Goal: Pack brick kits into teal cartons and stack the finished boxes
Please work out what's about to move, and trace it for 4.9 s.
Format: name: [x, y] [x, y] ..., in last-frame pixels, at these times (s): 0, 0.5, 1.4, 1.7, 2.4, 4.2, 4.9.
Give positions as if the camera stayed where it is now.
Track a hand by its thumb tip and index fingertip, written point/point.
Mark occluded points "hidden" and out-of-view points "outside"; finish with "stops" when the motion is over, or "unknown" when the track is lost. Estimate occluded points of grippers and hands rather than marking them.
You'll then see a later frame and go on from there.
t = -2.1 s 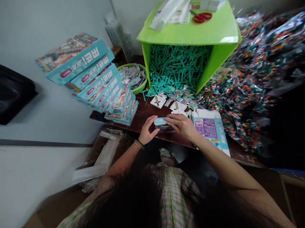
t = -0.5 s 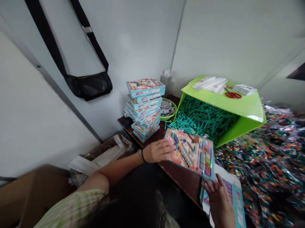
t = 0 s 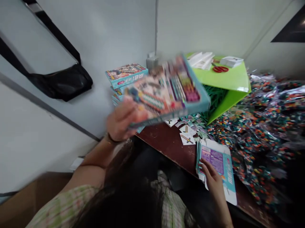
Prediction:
teal brick kit carton: [164, 92] [125, 65] [140, 65] [145, 65] stops
teal brick kit carton: [217, 168] [217, 168] [216, 163] [215, 162] [214, 155] [157, 159] [161, 145]
left hand: [139, 127]/[141, 114] [119, 79]/[116, 61] [200, 163]/[198, 158] [199, 161]/[197, 159] [203, 159]/[202, 156] [155, 142]/[159, 143] [152, 128]/[153, 131]
right hand: [201, 163]/[199, 159] [206, 165]/[204, 161] [213, 173]/[223, 169] [218, 172]/[230, 176] [217, 162]/[236, 162] [162, 151]/[157, 149] [164, 151]/[168, 142]

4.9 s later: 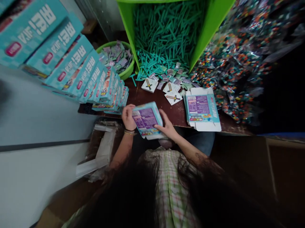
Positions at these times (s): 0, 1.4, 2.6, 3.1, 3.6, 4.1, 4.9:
teal brick kit carton: [148, 120] [143, 107] [142, 105] [142, 104] [140, 103] stops
white sword picture card: [173, 97] [172, 96] [171, 111] [172, 111] [163, 101] [166, 101] [147, 101]
white sword picture card: hidden hidden [169, 114] [172, 101] stops
left hand: [130, 106]/[134, 109] [152, 116]/[154, 110] [133, 109]/[138, 107] [131, 107]/[136, 108] [127, 104]/[134, 107] stops
right hand: [154, 124]/[155, 112] [165, 103]/[167, 98] [176, 111]/[173, 111] [179, 105]/[176, 106] [171, 98]/[171, 101] [172, 97]/[173, 101] [149, 106]/[148, 98]

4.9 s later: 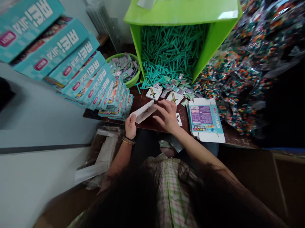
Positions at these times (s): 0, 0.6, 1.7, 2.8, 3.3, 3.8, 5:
clear bag of colorful bricks: hidden hidden hidden [261, 89] [168, 125] [172, 129] [178, 123]
left hand: [133, 112]/[138, 114] [139, 112]/[143, 112] [140, 113]/[145, 113] [160, 121]/[158, 114] [167, 115]/[175, 118] [170, 116]/[177, 119] [180, 120]/[179, 116]
right hand: [154, 115]/[153, 106] [176, 102]/[176, 96] [194, 95]/[191, 94] [263, 81]/[264, 81] [163, 141]/[163, 131] [175, 134]/[172, 134] unknown

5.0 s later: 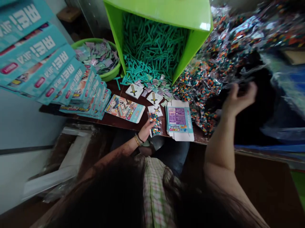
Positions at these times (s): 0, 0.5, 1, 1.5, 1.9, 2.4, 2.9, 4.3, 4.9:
teal brick kit carton: [125, 109] [125, 109] [125, 109] [125, 109] [125, 109] [126, 110] [126, 109] [128, 109] [127, 103]
clear bag of colorful bricks: [155, 124] [152, 127] [134, 119] [142, 112] [151, 116] [162, 125] [163, 133] [161, 147] [140, 117]
black studded plastic piece: hidden [141, 117] [126, 116] [129, 107] [141, 114] [155, 116] [158, 125] [153, 138] [128, 112]
teal T-shaped plastic tool: hidden hidden [153, 71] [137, 105] [146, 117] [161, 121] [162, 129] [159, 142] [136, 117]
left hand: [157, 121]/[156, 117] [150, 120]/[151, 120] [130, 116]/[132, 115] [138, 108]/[138, 106] [152, 119]/[149, 113] [146, 131]/[145, 119] [139, 125]/[140, 118] [137, 124]/[140, 117] [117, 111]/[123, 110]

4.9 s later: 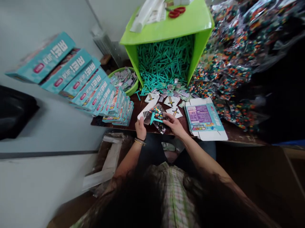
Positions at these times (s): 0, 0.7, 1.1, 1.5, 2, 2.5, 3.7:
teal brick kit carton: [147, 110] [152, 116] [152, 116] [154, 120] [154, 120] [155, 120] [155, 122]
clear bag of colorful bricks: [159, 118] [165, 115] hidden hidden hidden hidden hidden
teal T-shaped plastic tool: [155, 119] [165, 119] hidden hidden hidden hidden hidden
left hand: [140, 115]/[144, 115] [157, 123]/[160, 118] [149, 118]/[153, 117] [140, 117]/[145, 113] [152, 117]/[150, 115] [151, 116]/[151, 116] [145, 121]/[150, 114]
right hand: [163, 121]/[162, 114] [166, 113]/[167, 109] [161, 115]/[160, 114] [160, 112]/[159, 109] [163, 113]/[162, 108] [164, 118]/[159, 112] [157, 119]/[152, 117]

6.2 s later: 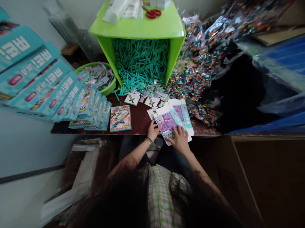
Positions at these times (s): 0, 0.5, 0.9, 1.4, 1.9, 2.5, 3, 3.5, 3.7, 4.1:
teal brick kit carton: [170, 124] [164, 123] [147, 143] [150, 148] [151, 149] [149, 151] [157, 128] [165, 106] [158, 117] [153, 116]
left hand: [162, 126]/[159, 121] [160, 123]/[146, 111] [139, 133]/[138, 128] [144, 135]/[146, 133] [144, 134]/[148, 129] [144, 142]/[144, 139] unknown
right hand: [168, 135]/[173, 126] [166, 128]/[167, 124] [154, 134]/[152, 129] [155, 133]/[153, 129] [151, 134]/[148, 132] [153, 139]/[149, 135] [160, 132]/[159, 135] [169, 129]/[164, 123] [158, 135]/[154, 133] [188, 114]/[184, 110]

